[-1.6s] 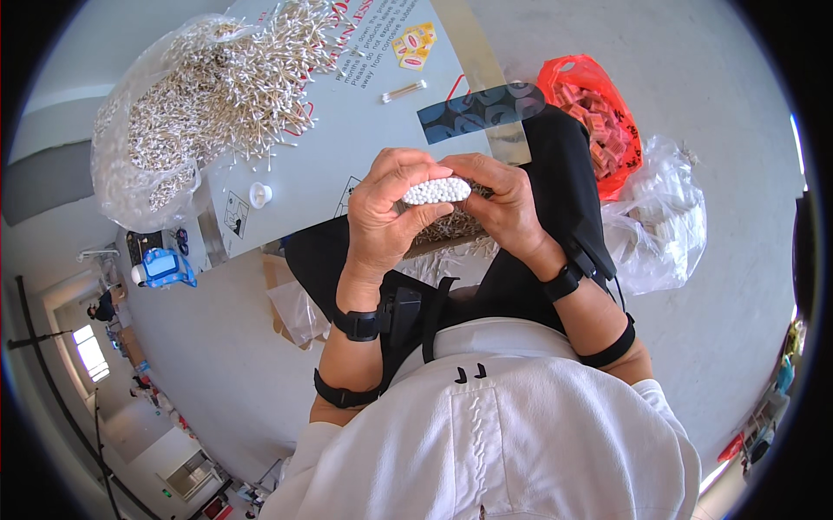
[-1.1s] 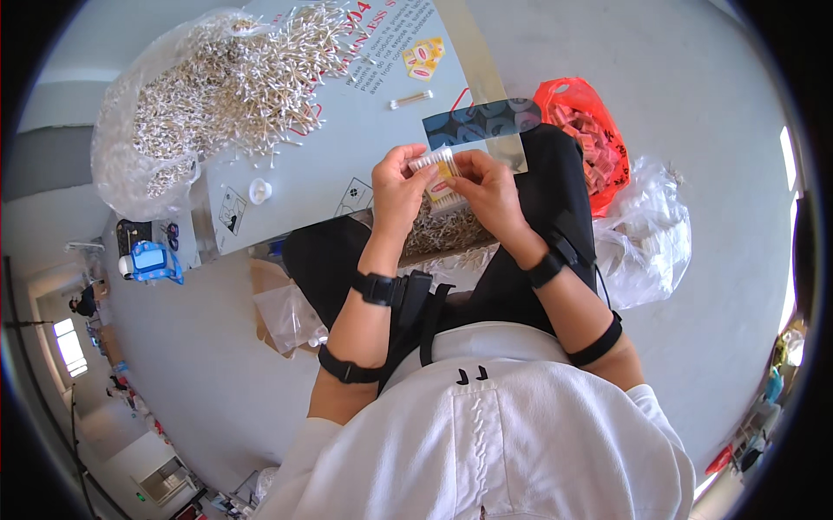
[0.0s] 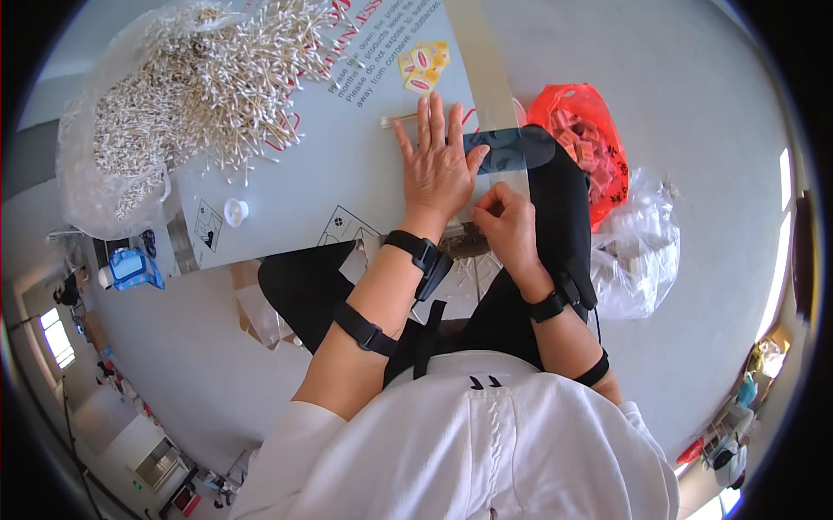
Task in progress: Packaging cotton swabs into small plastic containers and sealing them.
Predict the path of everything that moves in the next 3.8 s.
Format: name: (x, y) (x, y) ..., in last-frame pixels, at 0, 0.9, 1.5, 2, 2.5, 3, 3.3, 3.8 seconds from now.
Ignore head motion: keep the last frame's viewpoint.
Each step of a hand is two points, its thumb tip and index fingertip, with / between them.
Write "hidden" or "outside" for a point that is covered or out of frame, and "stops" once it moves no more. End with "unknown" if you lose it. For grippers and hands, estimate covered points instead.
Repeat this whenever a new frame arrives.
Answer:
small clear plastic pack of cotton swabs with yellow label: hidden (432, 239) (415, 338) (414, 403) (415, 378) (426, 357) (429, 351) (426, 343)
left hand: (480, 146)/(455, 103) (441, 255)/(426, 232) (424, 350)/(402, 334) (426, 415)/(402, 397) (442, 395)/(417, 377) (448, 382)/(427, 370) (408, 378)/(412, 365) (409, 364)/(418, 357)
right hand: (471, 211)/(481, 211) (442, 241)/(437, 223) (435, 340)/(423, 330) (429, 407)/(420, 395) (433, 371)/(429, 365) (415, 349)/(394, 320) (418, 337)/(403, 322) (425, 322)/(408, 306)

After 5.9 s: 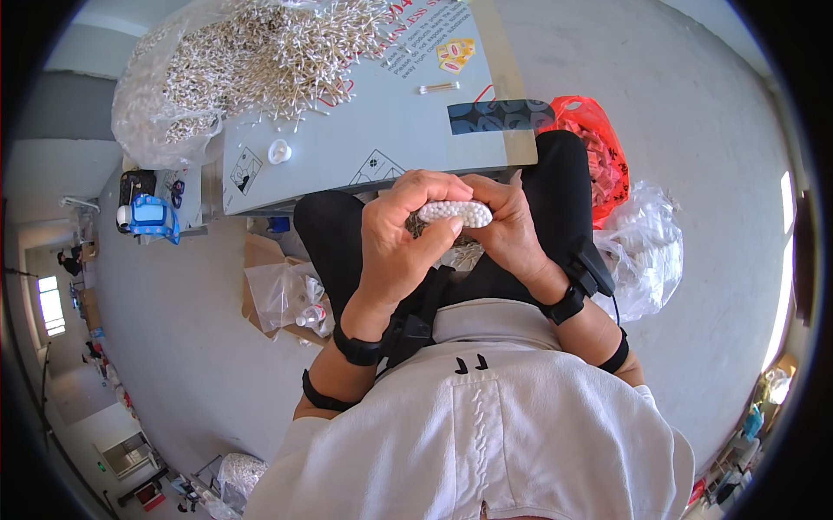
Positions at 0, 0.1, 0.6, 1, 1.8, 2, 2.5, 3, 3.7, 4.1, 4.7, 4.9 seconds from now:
small clear plastic pack of cotton swabs with yellow label: (454, 214) (452, 213) (451, 220) (454, 218) (468, 205) (462, 206) (461, 202) (453, 199) (450, 194) (448, 192) (457, 182) (464, 190)
left hand: (456, 225)/(461, 200) (456, 225)/(461, 199) (459, 225)/(462, 209) (471, 219)/(470, 207) (472, 228)/(469, 192) (474, 225)/(469, 187) (445, 195)/(440, 153) (464, 215)/(461, 187) (448, 186)/(455, 182) (455, 190)/(454, 180) (452, 195)/(452, 165) (453, 200)/(456, 170)
right hand: (444, 219)/(441, 197) (444, 219)/(440, 199) (447, 220)/(441, 204) (451, 219)/(442, 200) (449, 224)/(439, 199) (447, 228)/(435, 205) (456, 203)/(446, 185) (477, 181)/(451, 166) (481, 175)/(451, 180) (490, 164)/(453, 179) (471, 197)/(464, 164) (471, 198)/(467, 167)

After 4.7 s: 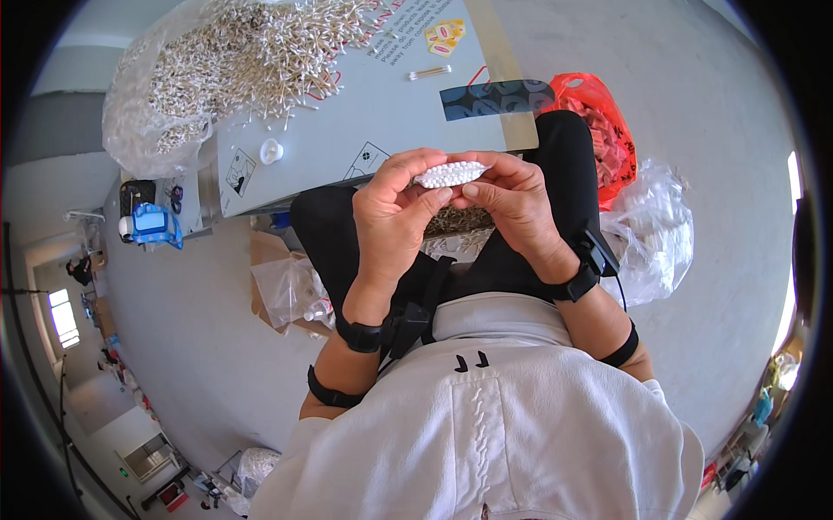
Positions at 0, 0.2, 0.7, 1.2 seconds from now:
small clear plastic pack of cotton swabs with yellow label: (450, 175) (457, 184) (455, 178) (622, 109)
left hand: (445, 189)/(443, 158) (447, 195)/(447, 163) (450, 189)/(452, 162) (457, 175)/(456, 158)
right hand: (466, 191)/(457, 155) (466, 192)/(459, 159) (476, 187)/(467, 153) (631, 125)/(637, 113)

